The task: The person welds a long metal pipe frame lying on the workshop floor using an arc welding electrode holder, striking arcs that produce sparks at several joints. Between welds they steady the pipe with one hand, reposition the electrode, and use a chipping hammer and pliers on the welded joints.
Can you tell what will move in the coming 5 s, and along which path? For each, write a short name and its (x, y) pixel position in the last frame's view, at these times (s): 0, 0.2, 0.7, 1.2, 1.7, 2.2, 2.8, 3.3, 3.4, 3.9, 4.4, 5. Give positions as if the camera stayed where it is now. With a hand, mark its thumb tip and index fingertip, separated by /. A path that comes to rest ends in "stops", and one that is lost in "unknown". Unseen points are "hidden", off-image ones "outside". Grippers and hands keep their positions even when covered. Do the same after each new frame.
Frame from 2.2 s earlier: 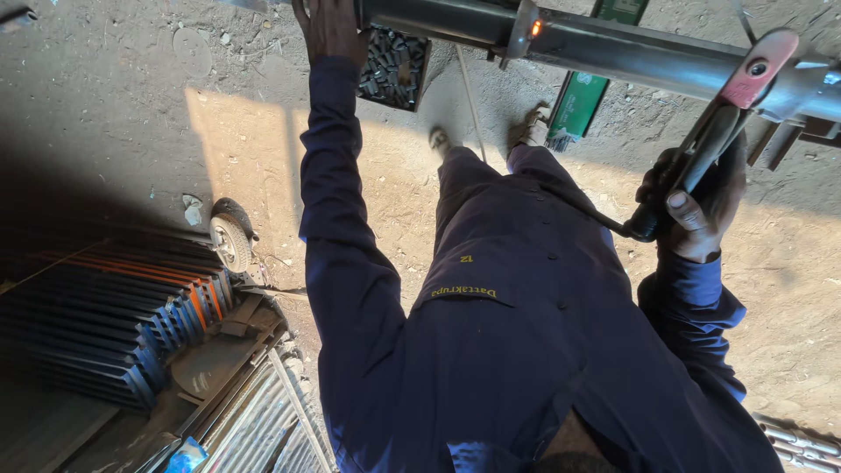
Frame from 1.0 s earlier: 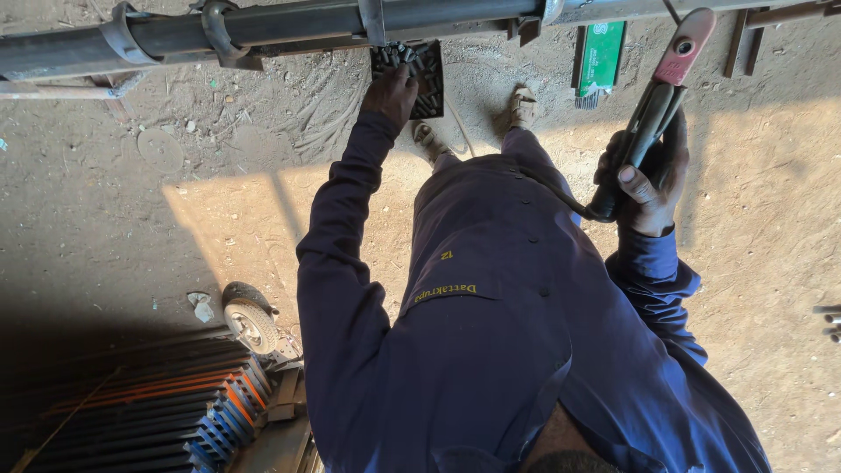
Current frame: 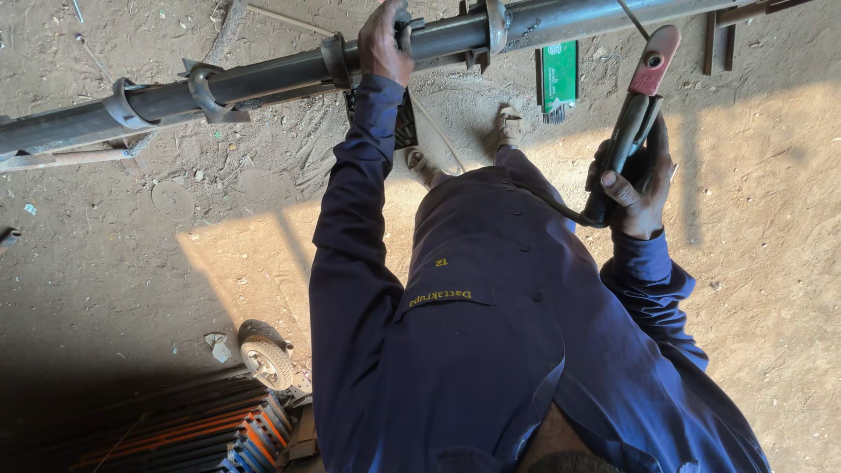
electrode holder with pink jaws: (633, 125) (632, 117) outside (670, 21) (635, 51) (622, 57) (628, 56) (618, 61) (617, 62) (611, 65) stops
black welding cable: (547, 201) (546, 200) (557, 146) (564, 147) (551, 157) (542, 163) (542, 163) (541, 163) (541, 163) stops
left hand: (407, 22)/outside (423, 43)/(419, 23) (520, 160)/(513, 135) (510, 177)/(483, 159) (497, 187)/(470, 168) (495, 190)/(468, 169) stops
right hand: (600, 176)/(639, 111) (596, 172)/(642, 96) (765, 51)/outside (674, 94)/outside (644, 115)/outside (633, 121)/(642, 8) (631, 122)/(649, 4) (626, 123)/(640, 8) (626, 124)/(637, 11) (620, 127)/(633, 18) stops

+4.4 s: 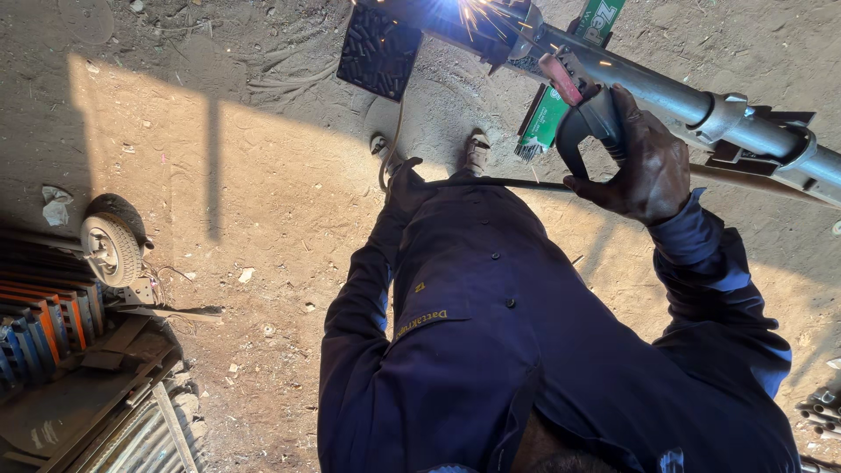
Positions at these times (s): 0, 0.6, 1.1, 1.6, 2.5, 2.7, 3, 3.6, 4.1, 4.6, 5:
electrode holder with pink jaws: (589, 117) (590, 115) (588, 114) (588, 114) (589, 115) (590, 115) (590, 115) (588, 115) (588, 114) (608, 112) (640, 115)
black welding cable: (486, 181) (485, 181) (485, 182) (485, 182) (485, 183) (486, 183) (486, 183) (485, 183) (484, 185) (490, 184) (507, 198)
right hand: (567, 179)/(624, 82) (567, 177)/(627, 79) (569, 177)/(625, 79) (567, 176)/(624, 76) (568, 179)/(623, 80) (568, 178)/(623, 81) (568, 178)/(625, 80) (567, 177)/(624, 79) (569, 176)/(624, 77) (578, 166)/(647, 77) (608, 163)/(657, 87)

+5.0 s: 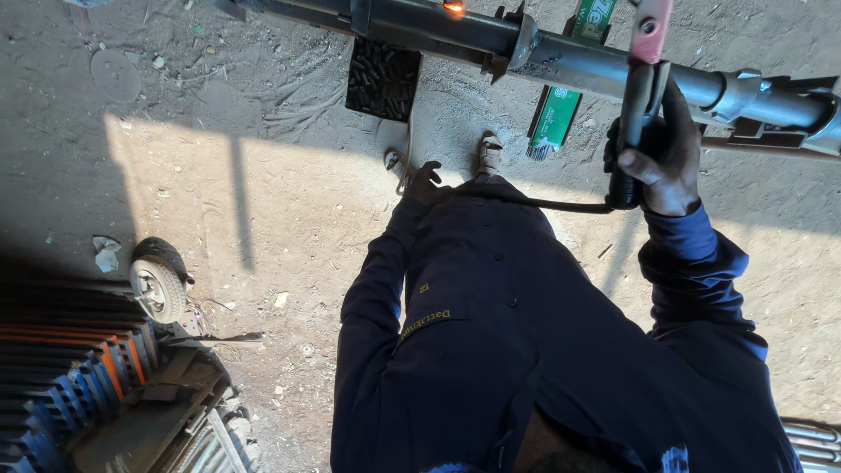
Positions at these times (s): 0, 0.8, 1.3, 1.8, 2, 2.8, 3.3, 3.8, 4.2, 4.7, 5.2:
electrode holder with pink jaws: (639, 105) (594, 149) (514, 100) (392, 166) (340, 186) (286, 164) (271, 155) (269, 152) (267, 151) stops
black welding cable: (519, 200) (503, 194) (447, 166) (323, 164) (287, 163) (268, 141) hidden hidden hidden hidden hidden
metal collar ring: (360, 14) hidden hidden outside outside outside outside outside outside outside outside
left hand: (455, 186)/(442, 157) (386, 30)/outside (430, 41)/outside (235, 10)/outside (212, 8)/outside (211, 1)/outside (213, 2)/outside outside outside outside outside
right hand: (612, 157)/(653, 74) (566, 201)/(600, 134) (482, 157)/(527, 83) (346, 204)/(417, 158) (300, 226)/(364, 173) (246, 203)/(314, 159) (230, 194)/(300, 151) (229, 190)/(297, 149) (226, 187)/(296, 146) stops

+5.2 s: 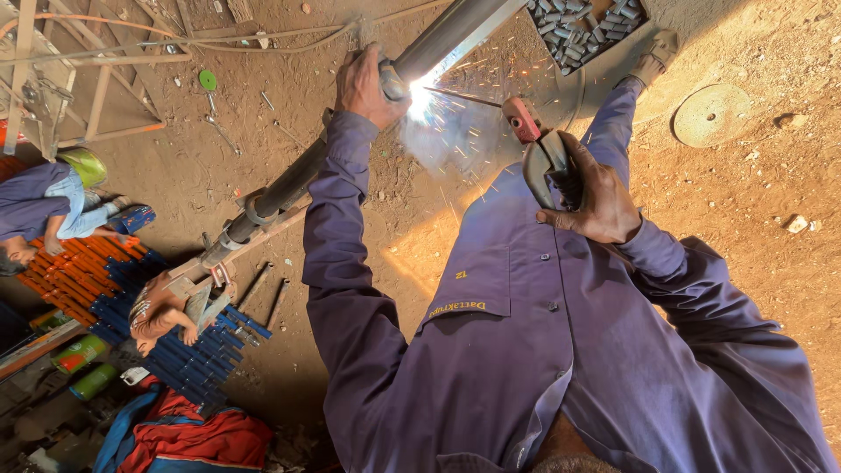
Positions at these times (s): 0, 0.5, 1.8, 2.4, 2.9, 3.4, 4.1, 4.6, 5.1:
electrode holder with pink jaws: (545, 158) (567, 174) outside outside outside outside outside outside outside
black welding cable: hidden hidden (599, 73) (675, 16) (677, 19) (680, 28) (678, 26) (676, 29) (673, 41)
left hand: (405, 93)/(379, 43) (412, 101)/(377, 45) (575, 135)/(557, 122) (585, 158)/(554, 160) (606, 161)/(569, 164) (611, 163)/(572, 166) (614, 158)/(573, 163) (614, 158)/(575, 162) (607, 167)/(569, 168)
right hand: (540, 220)/(567, 132) (565, 235)/(588, 139) outside outside outside outside outside outside outside

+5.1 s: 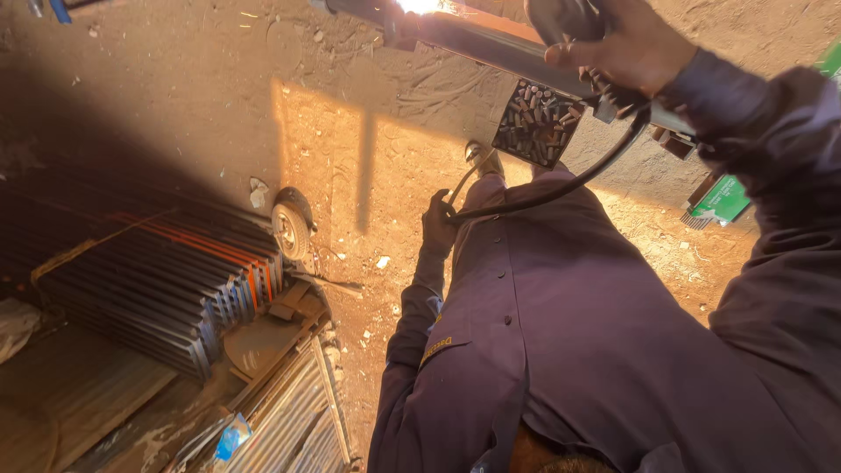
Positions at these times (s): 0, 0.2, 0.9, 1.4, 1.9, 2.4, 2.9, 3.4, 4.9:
electrode holder with pink jaws: (578, 33) (564, 58) (489, 144) (471, 148) (469, 144) (458, 136) (457, 137) (453, 136) (633, 229)
black welding cable: (552, 194) (531, 195) (455, 215) (445, 222) (444, 220) (426, 219) (424, 217) (419, 220) (523, 250)
left hand: (466, 212)/(448, 190) (456, 202)/(436, 184) (434, 206)/(416, 188) (427, 212)/(410, 195) (430, 212)/(407, 191) (430, 211)/(416, 191) (434, 207)/(420, 189) (430, 207)/(417, 189) (539, 117)/(544, 99)
right hand: (553, 64)/(558, 9) (545, 118)/(583, 6) (470, 190)/(516, 124) (453, 190)/(498, 131) (453, 181)/(494, 122) (440, 179)/(478, 120) (438, 176)/(479, 115) (433, 173)/(475, 113) (594, 251)/(669, 222)

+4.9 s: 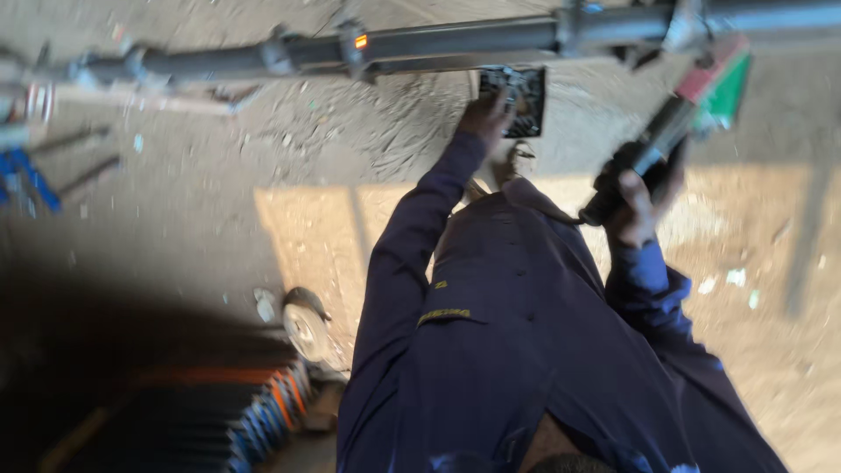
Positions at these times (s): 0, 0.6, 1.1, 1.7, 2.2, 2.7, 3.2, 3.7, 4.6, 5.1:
electrode holder with pink jaws: (653, 142) (630, 114) (477, 133) (446, 168) (424, 164) (399, 149) (362, 114) (361, 102) (361, 98) (371, 105)
black welding cable: (552, 214) (530, 193) (405, 188) (377, 212) (372, 213) (364, 203) hidden hidden hidden (362, 176)
small metal lug: (503, 92) (402, 59) (317, 31) (320, 29) (322, 26) (315, 25) (305, 28) stops
left hand: (511, 109)/(509, 93) (426, 109)/(425, 100) (311, 32)/(302, 14) (317, 31)/(311, 15) (319, 27)/(316, 27) (316, 28)/(308, 23) (331, 173)/(321, 167) (366, 215)/(354, 210) (370, 207)/(361, 202) (380, 211)/(365, 204)
right hand: (626, 175)/(684, 126) (596, 154)/(658, 93) (440, 174)/(509, 124) (404, 196)/(477, 156) (384, 200)/(453, 155) (375, 193)/(424, 131) (370, 167)/(372, 81) (373, 157)/(370, 68) (370, 148)/(367, 72) (381, 154)/(382, 74)

